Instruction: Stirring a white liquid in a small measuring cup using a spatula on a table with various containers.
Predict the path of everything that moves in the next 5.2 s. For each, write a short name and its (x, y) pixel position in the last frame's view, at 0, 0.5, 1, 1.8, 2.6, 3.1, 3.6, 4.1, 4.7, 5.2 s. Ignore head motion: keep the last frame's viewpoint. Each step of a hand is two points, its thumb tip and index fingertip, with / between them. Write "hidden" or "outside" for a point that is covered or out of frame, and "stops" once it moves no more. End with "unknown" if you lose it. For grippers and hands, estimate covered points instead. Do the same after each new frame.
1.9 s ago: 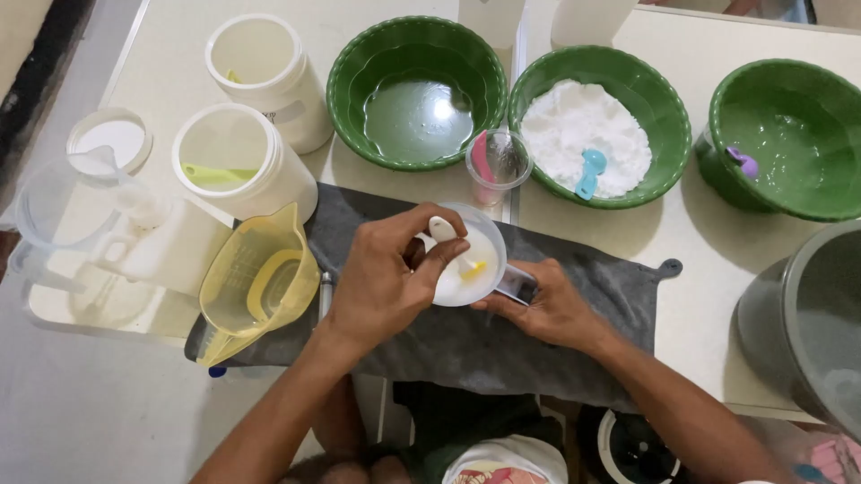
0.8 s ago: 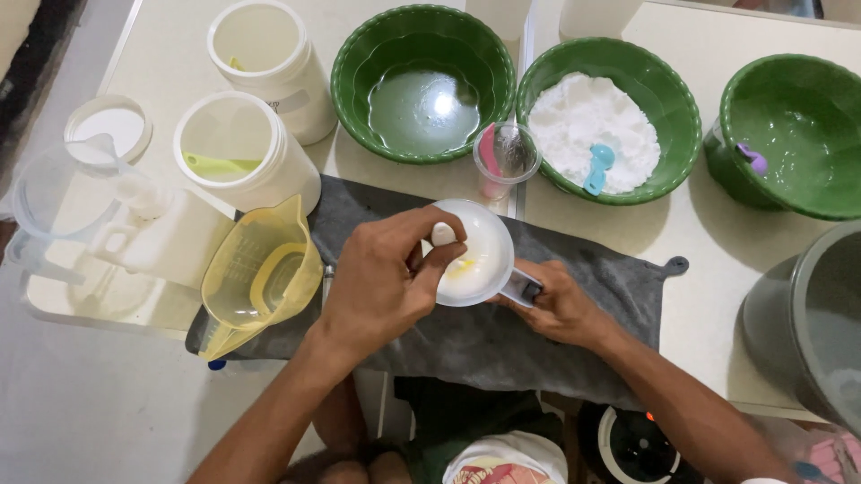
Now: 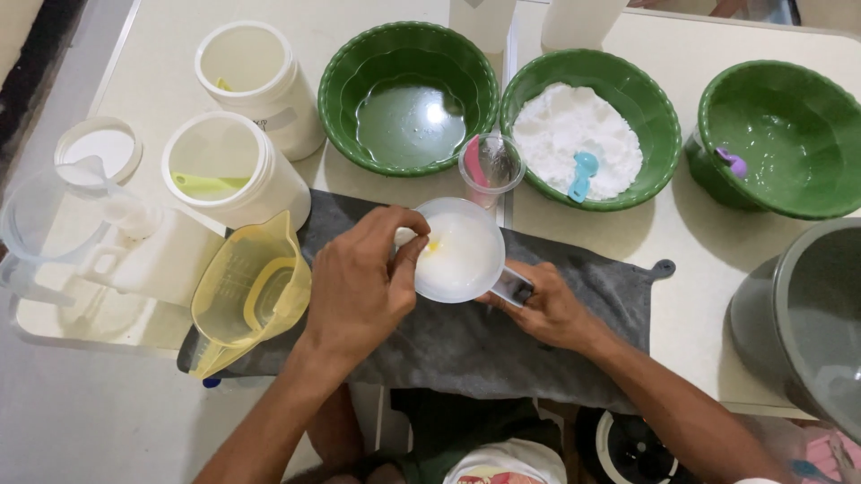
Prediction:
white spatula with yellow tip: (416, 241) (441, 234) (432, 253) (423, 245) (430, 235) (449, 249) (438, 253) (431, 243) (440, 250) (436, 239)
left hand: (418, 237)/(425, 229) (431, 232)/(439, 227) (439, 253)/(449, 248) (425, 244)/(436, 239) (428, 235)/(440, 232) (448, 246)/(459, 238) (444, 253)/(452, 249) (435, 244)/(442, 238) (442, 253)/(454, 248) (437, 236)/(446, 234)
right hand: (477, 291)/(472, 280) (482, 287)/(481, 285) (474, 288)/(478, 285) (476, 288)/(480, 289) (478, 287)/(486, 293) (475, 286)/(491, 296) (475, 285)/(485, 292) stops

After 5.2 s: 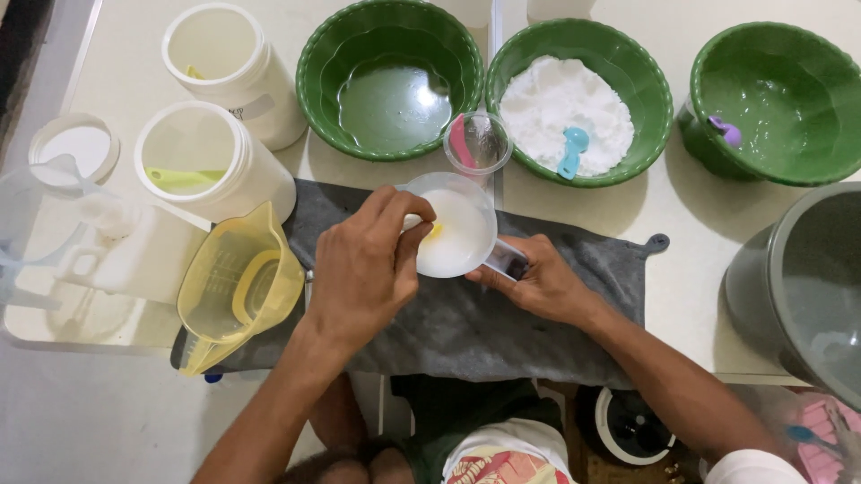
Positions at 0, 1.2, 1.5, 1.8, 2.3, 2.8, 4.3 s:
left hand: (422, 223)/(431, 220) (428, 235)/(440, 226) (424, 234)/(438, 230) (423, 232)/(438, 229) (414, 221)/(428, 219) (423, 219)/(435, 214) (398, 250)/(441, 251)
right hand: (471, 268)/(477, 275) (466, 268)/(474, 276) (467, 269)/(479, 279) (467, 269)/(477, 280) (469, 269)/(481, 279) (468, 267)/(480, 280) (472, 288)/(462, 268)

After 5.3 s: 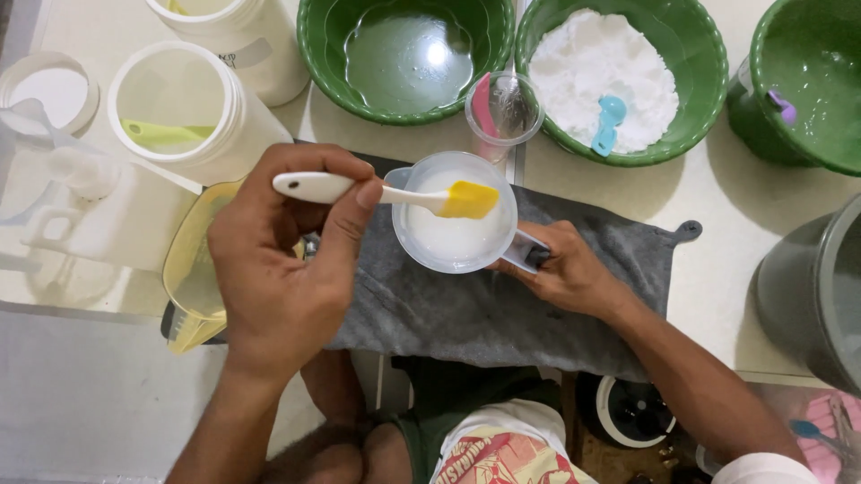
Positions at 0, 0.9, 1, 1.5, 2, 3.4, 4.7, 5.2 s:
white spatula with yellow tip: (390, 195) (425, 209) (426, 206) (430, 235) (429, 223) (437, 221) (435, 225) (424, 215)
left hand: (373, 179)/(361, 176) (420, 211)/(427, 206) (419, 206)/(431, 214) (442, 237)/(447, 233) (432, 225)/(437, 219) (443, 228)/(448, 217) (441, 231)/(443, 224) (426, 219)/(425, 213)

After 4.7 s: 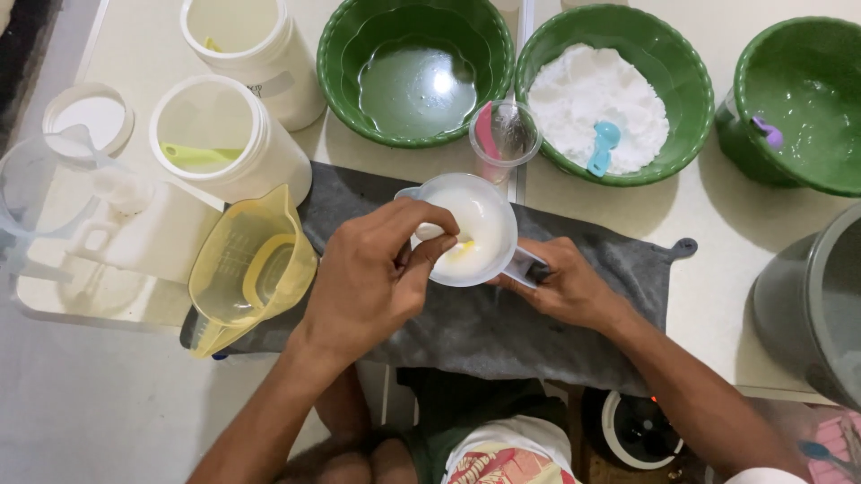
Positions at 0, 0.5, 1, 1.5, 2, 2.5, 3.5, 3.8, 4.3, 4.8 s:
white spatula with yellow tip: (441, 238) (431, 229) (437, 229) (434, 268) (431, 254) (433, 255) (422, 248) (452, 253) (465, 269) (447, 266)
left hand: (446, 244)/(449, 237) (433, 233)/(432, 228) (433, 232)/(440, 227) (395, 269)/(435, 268) (409, 254)/(438, 261) (421, 250)/(439, 260) (392, 263)/(432, 254) (429, 263)/(460, 273) (464, 286)/(463, 301) (441, 276)/(452, 291)
right hand: (488, 285)/(480, 255) (488, 283)/(485, 263) (490, 282)/(487, 262) (490, 281)/(489, 263) (493, 281)/(484, 254) (492, 281)/(484, 261) (491, 278)/(491, 262) (490, 278)/(489, 262) (492, 278)/(486, 259) (492, 278)/(494, 269)

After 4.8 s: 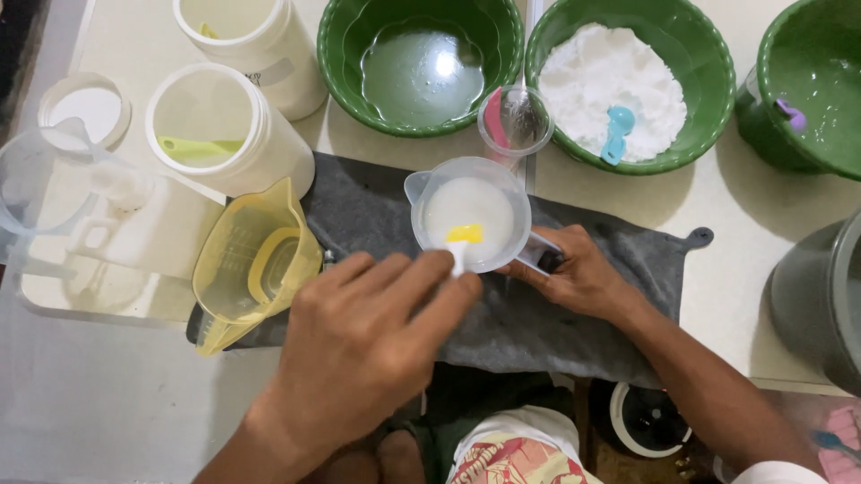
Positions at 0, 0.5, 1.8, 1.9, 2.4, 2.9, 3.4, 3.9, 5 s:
white spatula with yellow tip: (457, 261) (429, 252) (430, 242) (423, 235) (391, 217) (388, 213) (392, 220) (417, 234) (425, 270)
left hand: (451, 271)/(463, 287) (422, 254)/(437, 262) (424, 256)/(429, 264) (415, 236)/(418, 240) (374, 208)/(374, 209) (372, 202)/(373, 200) (372, 204)/(376, 205) (410, 237)/(419, 235) (388, 284)/(420, 300)

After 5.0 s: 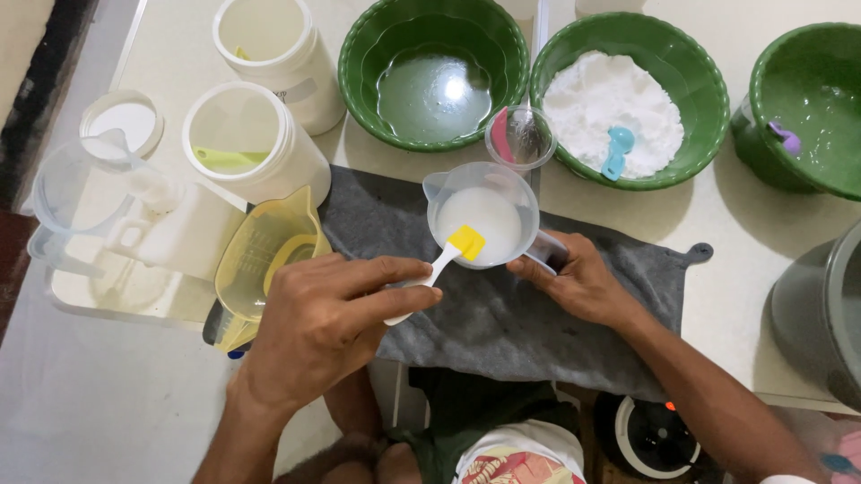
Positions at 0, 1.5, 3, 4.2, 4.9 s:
white spatula with yellow tip: (435, 270) (360, 237) (321, 242) (348, 303) (384, 296)
left hand: (400, 283)/(430, 298) (327, 221)/(323, 221) (299, 225)/(290, 223) (272, 333)/(331, 333) (350, 304)/(380, 300)
right hand: (511, 267)/(520, 271) (505, 273)/(507, 271) (503, 274)/(512, 276) (507, 268)/(517, 273) (500, 278)/(499, 267)

